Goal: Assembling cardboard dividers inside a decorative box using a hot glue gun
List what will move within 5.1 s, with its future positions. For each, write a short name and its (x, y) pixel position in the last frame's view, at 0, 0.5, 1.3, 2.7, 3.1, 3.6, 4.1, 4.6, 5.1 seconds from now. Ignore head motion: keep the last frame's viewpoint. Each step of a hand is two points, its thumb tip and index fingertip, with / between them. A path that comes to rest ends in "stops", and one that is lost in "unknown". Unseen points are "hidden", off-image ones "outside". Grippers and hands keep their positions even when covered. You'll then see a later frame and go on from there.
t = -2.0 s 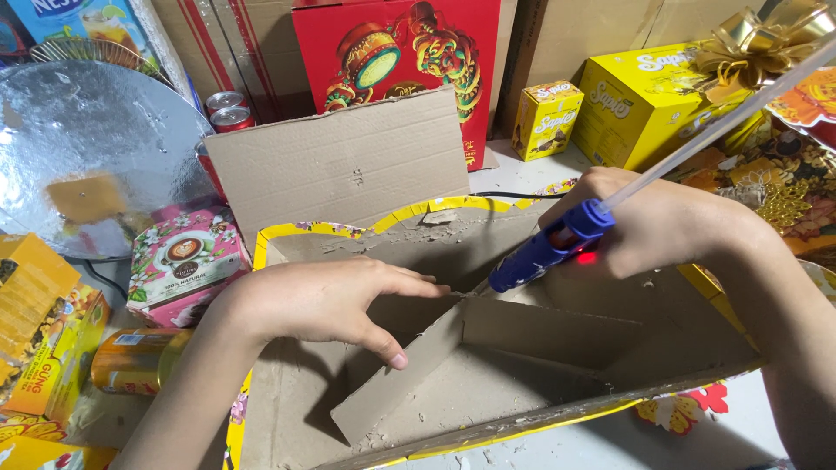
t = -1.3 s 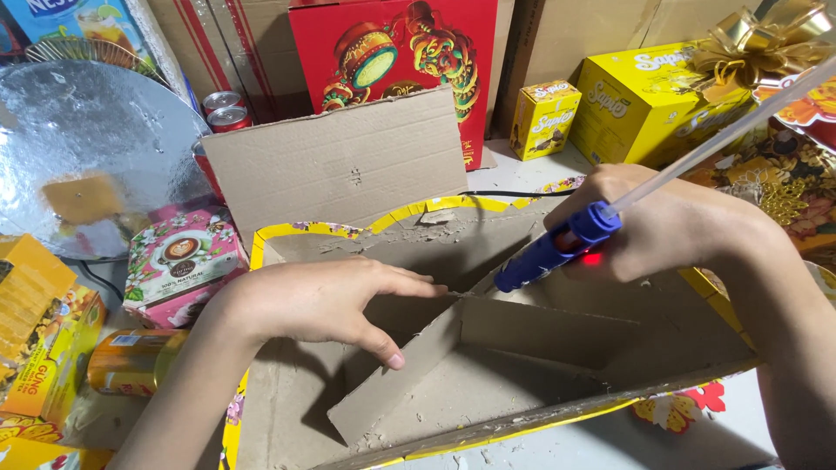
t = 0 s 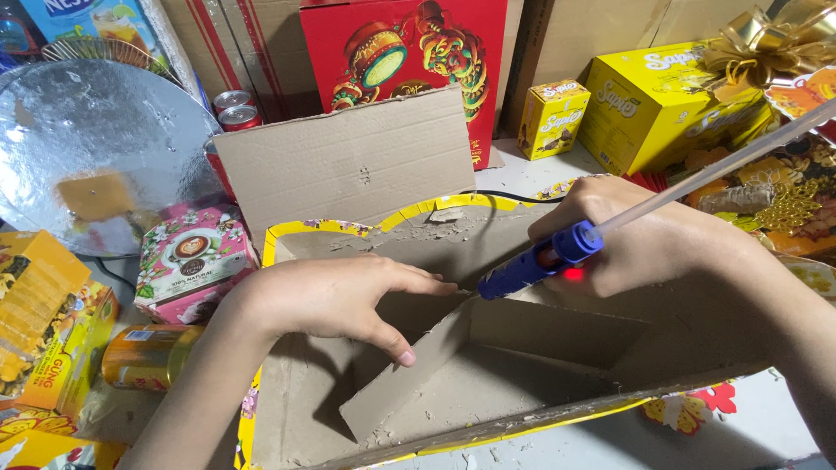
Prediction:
blue hot glue gun: (543, 260) (548, 256) (542, 263) (532, 270) (535, 259) (461, 287) (428, 341) stops
left hand: (410, 364)/(456, 289) (408, 362)/(454, 290) (407, 362)/(454, 289) (408, 363)/(450, 288) (409, 360)/(453, 292) (353, 340)/(368, 327) (355, 318)/(374, 295) (365, 320)/(376, 290) (366, 323)/(375, 291)
right hand: (562, 281)/(582, 266) (582, 274)/(593, 256) (548, 286)/(579, 268) (548, 292)/(561, 279) (551, 287)/(577, 268) (469, 314)/(507, 293) (437, 364)/(462, 337) (451, 362)/(468, 337) (451, 362)/(466, 340)

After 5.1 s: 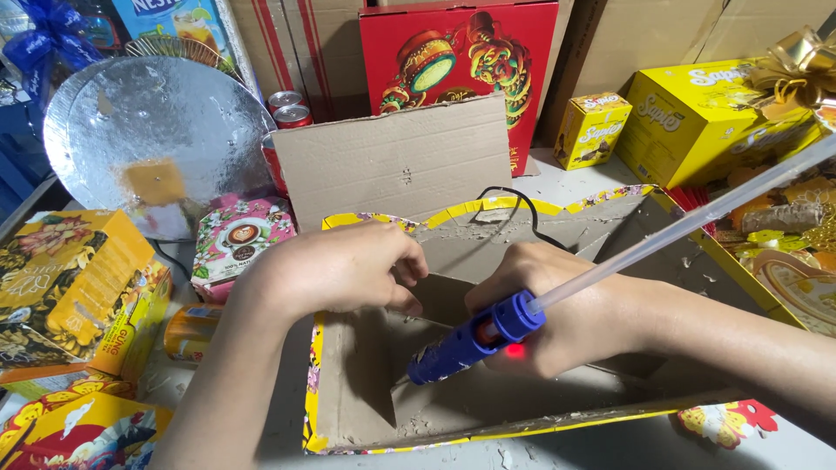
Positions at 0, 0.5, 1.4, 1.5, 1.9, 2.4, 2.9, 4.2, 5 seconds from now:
blue hot glue gun: (481, 337) (484, 333) (488, 330) (487, 332) (495, 323) (495, 325) (497, 322) (502, 316) (507, 308)
left hand: (413, 313)/(419, 285) (412, 312)/(418, 286) (415, 310)/(417, 286) (415, 311)/(418, 288) (415, 312)/(418, 288) (414, 310)/(416, 286) (413, 312)/(415, 286) (410, 356)/(414, 334) (418, 363)/(412, 346)
right hand: (498, 353)/(515, 333) (494, 350)/(517, 333) (504, 345)/(524, 330) (506, 346)/(523, 330) (519, 335)/(533, 320) (515, 338)/(529, 326) (508, 336)/(531, 323) (522, 330)/(542, 316) (533, 323)/(548, 309)

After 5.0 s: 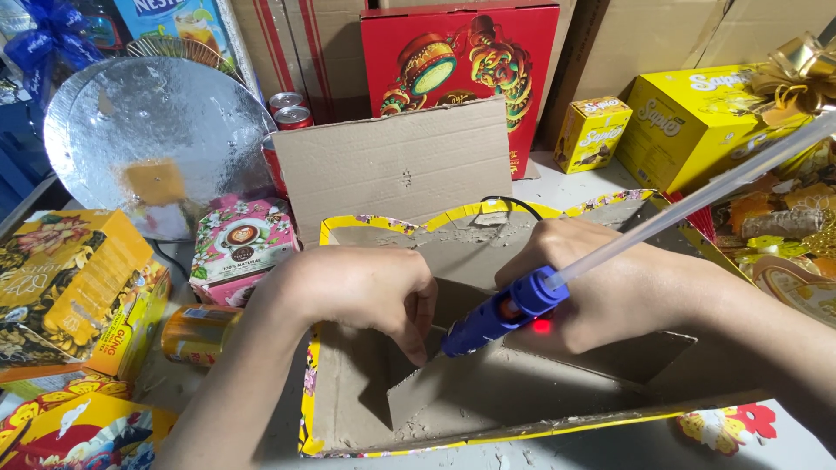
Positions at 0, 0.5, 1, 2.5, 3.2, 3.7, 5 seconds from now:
blue hot glue gun: (508, 311) (513, 305) (516, 302) (519, 302) (525, 298) (535, 293) (539, 285)
right hand: (535, 326)/(550, 312) (536, 323)/(557, 308) (529, 324)/(558, 307) (540, 319)/(569, 300) (557, 316)/(587, 291) (576, 314)/(595, 284) (565, 306)/(585, 291)

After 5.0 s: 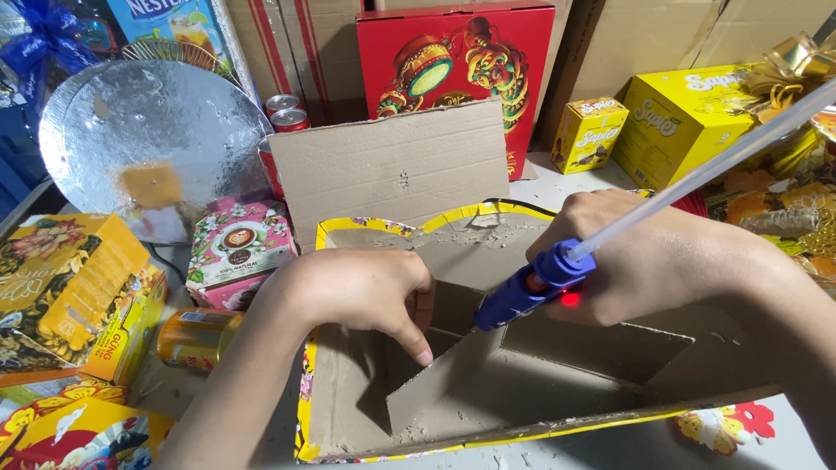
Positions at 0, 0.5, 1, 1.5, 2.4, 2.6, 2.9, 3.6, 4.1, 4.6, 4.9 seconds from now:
blue hot glue gun: (537, 285) (535, 287) (541, 282) (539, 284) (531, 288) (535, 290) (523, 289) (537, 251) (491, 342) (490, 323) (527, 260)
left hand: (425, 362)/(410, 335) (423, 368)/(412, 335) (422, 367)/(412, 336) (420, 365)/(412, 333) (417, 359)/(412, 336) (412, 355)/(410, 337) (414, 322)/(435, 347) (353, 229)/(381, 250) (375, 251)/(379, 269) (385, 258)/(374, 262) (395, 253)/(382, 261)
right hand: (564, 305)/(582, 290) (561, 309)/(582, 290) (566, 301)/(583, 288) (567, 307)/(583, 289) (559, 305)/(584, 285) (571, 309)/(590, 285) (541, 311)/(568, 291) (546, 278)/(566, 275) (501, 362)/(525, 340) (511, 336)/(529, 322) (532, 289)/(557, 283)

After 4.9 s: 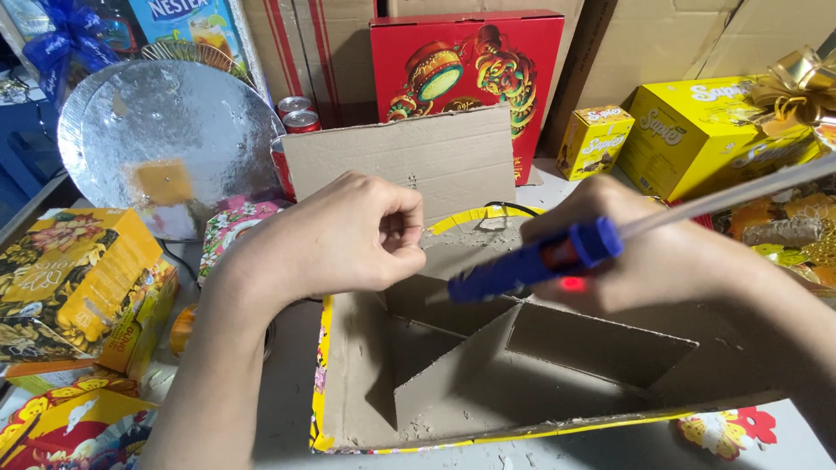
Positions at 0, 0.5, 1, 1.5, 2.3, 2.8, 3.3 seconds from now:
blue hot glue gun: (536, 262) (571, 154) (590, 47) (518, 126) (443, 233) stops
left hand: (406, 253)/(394, 260) (410, 209)/(443, 216) (350, 194)/(414, 204) (368, 200)/(367, 202) (347, 193)/(354, 201) (345, 193)/(360, 200) (344, 192)/(365, 205)
right hand: (540, 291)/(564, 286) (561, 200)/(591, 192) (544, 93)/(570, 90) (501, 164)/(522, 168) (453, 260)/(467, 247) (451, 261)/(466, 250) (455, 256)/(484, 246)

